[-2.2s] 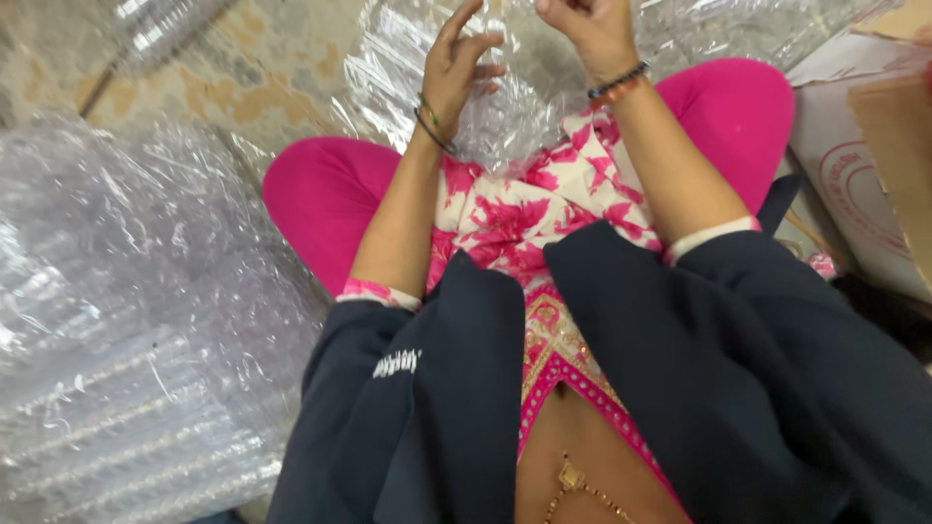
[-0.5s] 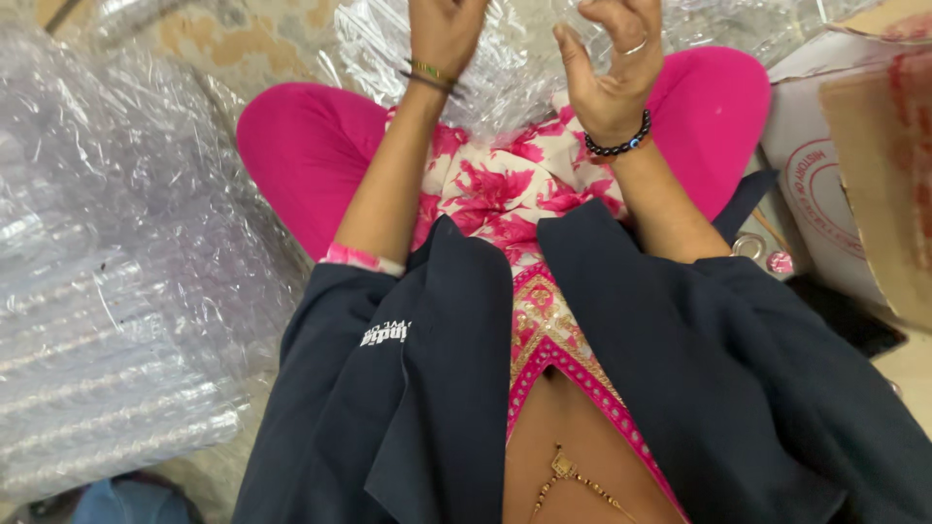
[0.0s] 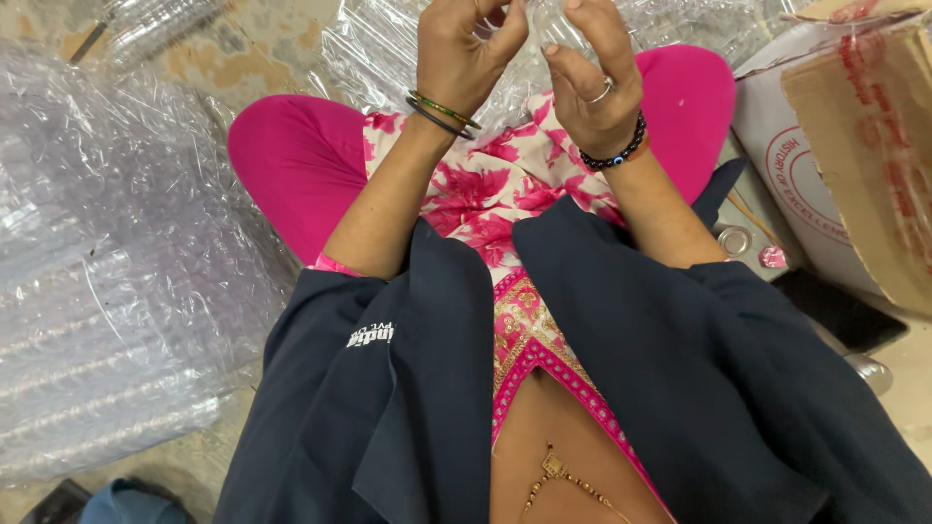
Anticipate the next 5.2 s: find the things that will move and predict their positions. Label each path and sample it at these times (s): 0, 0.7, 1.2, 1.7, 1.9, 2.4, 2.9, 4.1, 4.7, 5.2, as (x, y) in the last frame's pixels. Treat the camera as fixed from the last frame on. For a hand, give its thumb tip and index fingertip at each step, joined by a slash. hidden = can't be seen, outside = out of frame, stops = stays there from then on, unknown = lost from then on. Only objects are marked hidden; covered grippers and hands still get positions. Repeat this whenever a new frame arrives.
bunch of clear plastic tubes: (498, 36) (525, 102) (406, 6) (452, 14) (455, 15) outside outside (559, 137) (482, 135) (501, 117)
left hand: outside/(516, 6) (519, 148)/(527, 34) outside outside (472, 6)/outside outside outside (522, 169)/(531, 117) (504, 109)/(495, 81) (531, 148)/(512, 73)
right hand: (550, 45)/(555, 43) (524, 110)/(530, 69) unknown

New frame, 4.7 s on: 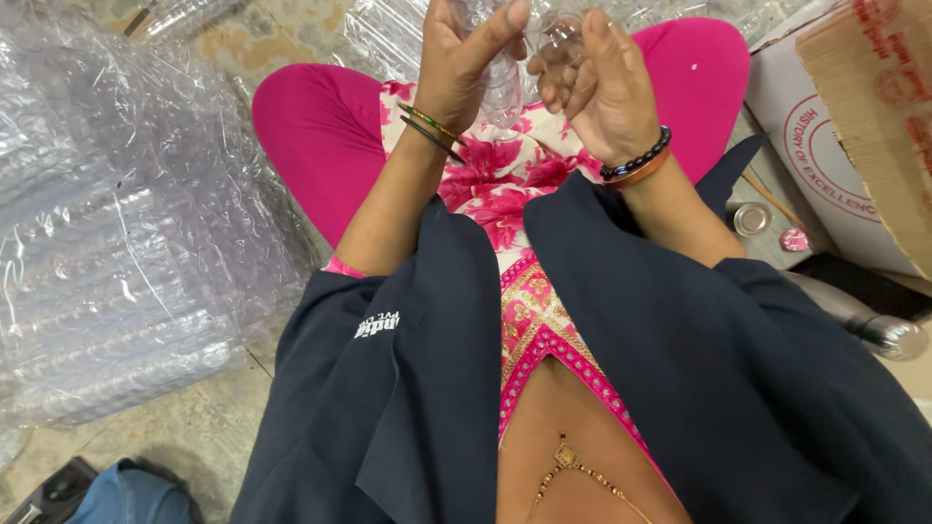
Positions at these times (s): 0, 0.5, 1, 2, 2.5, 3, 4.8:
bunch of clear plastic tubes: (495, 51) (514, 35) (480, 4) (523, 14) outside outside outside
left hand: (517, 16)/outside (544, 70)/outside (515, 2)/outside (548, 43)/outside outside outside outside
right hand: (603, 22)/(559, 33) (615, 8)/outside outside unknown

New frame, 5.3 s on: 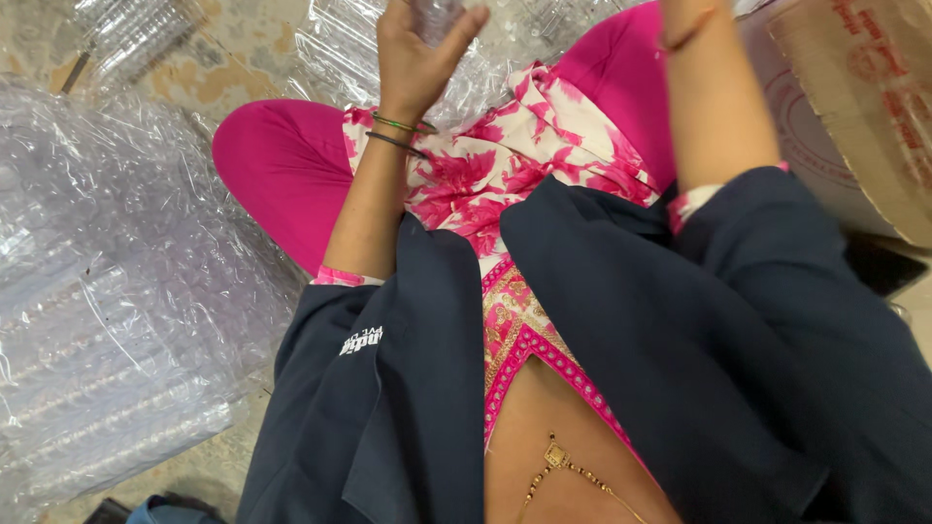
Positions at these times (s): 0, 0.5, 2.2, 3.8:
bunch of clear plastic tubes: (440, 22) outside (355, 46) (467, 53)
left hand: (478, 13)/outside outside (378, 36)/(354, 6) outside

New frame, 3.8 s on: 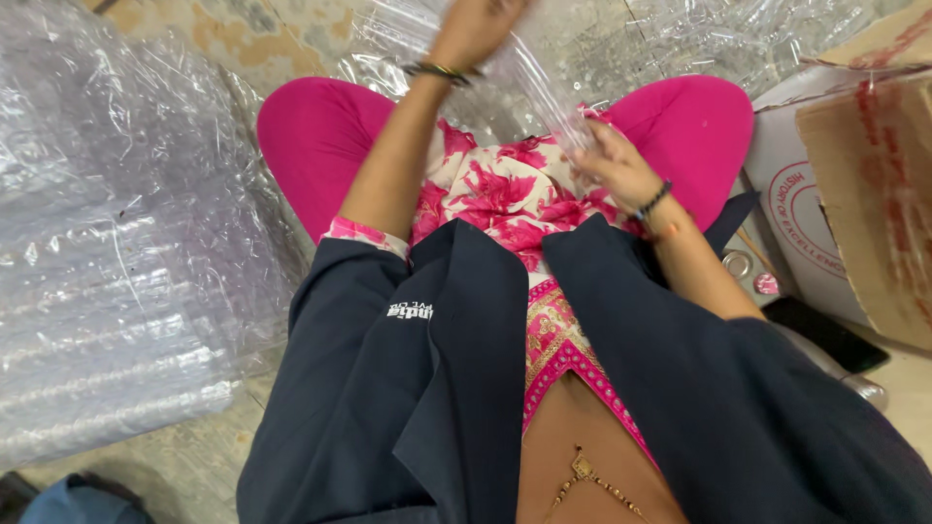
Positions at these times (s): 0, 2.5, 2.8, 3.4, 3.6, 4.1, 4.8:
left hand: (547, 17)/(531, 25) (535, 30)/(534, 17) (545, 12)/(563, 25) (553, 38)/(555, 28) (547, 36)/(554, 35) (554, 42)/(565, 42) (542, 36)/(551, 33)

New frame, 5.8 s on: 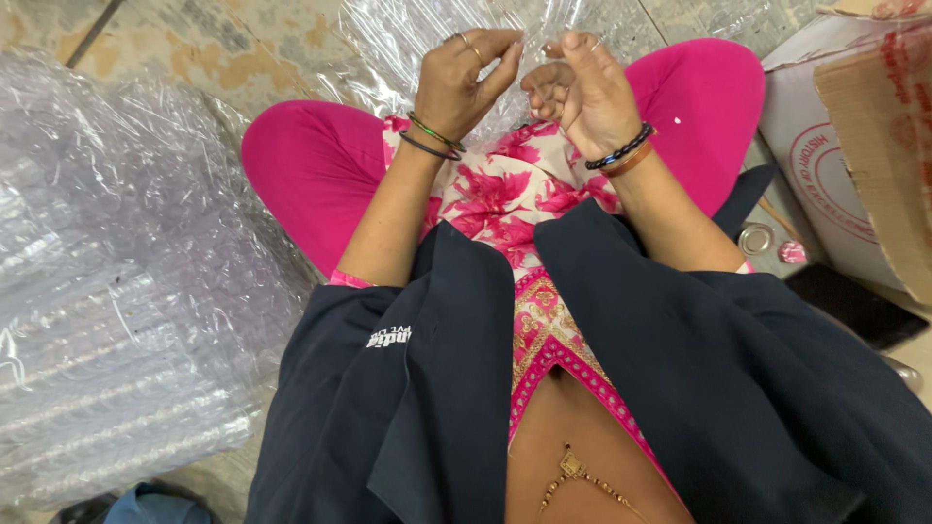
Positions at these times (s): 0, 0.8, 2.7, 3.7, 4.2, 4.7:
bunch of clear plastic tubes: (532, 58) outside (472, 3) (491, 15) (448, 5) (468, 25)
left hand: (514, 52)/(514, 37) outside outside (502, 32)/outside outside outside
right hand: (578, 41)/(556, 51) outside outside outside/(517, 12) unknown

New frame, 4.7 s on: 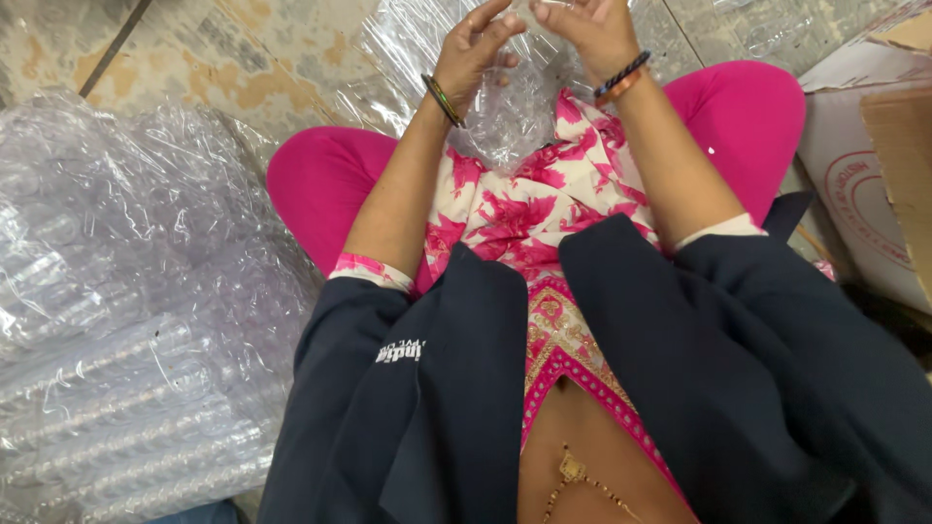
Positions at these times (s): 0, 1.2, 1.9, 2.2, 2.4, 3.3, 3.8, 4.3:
bunch of clear plastic tubes: (498, 61) (507, 78) (525, 116) (521, 123) (551, 128) (488, 47) (531, 133) (568, 190)
left hand: (506, 20)/(505, 3) (519, 67)/(506, 21) (540, 66)/(539, 38) (531, 68)/(529, 55) (568, 152)/(555, 64) (515, 34)/outside (555, 110)/(507, 52) (590, 193)/(565, 152)

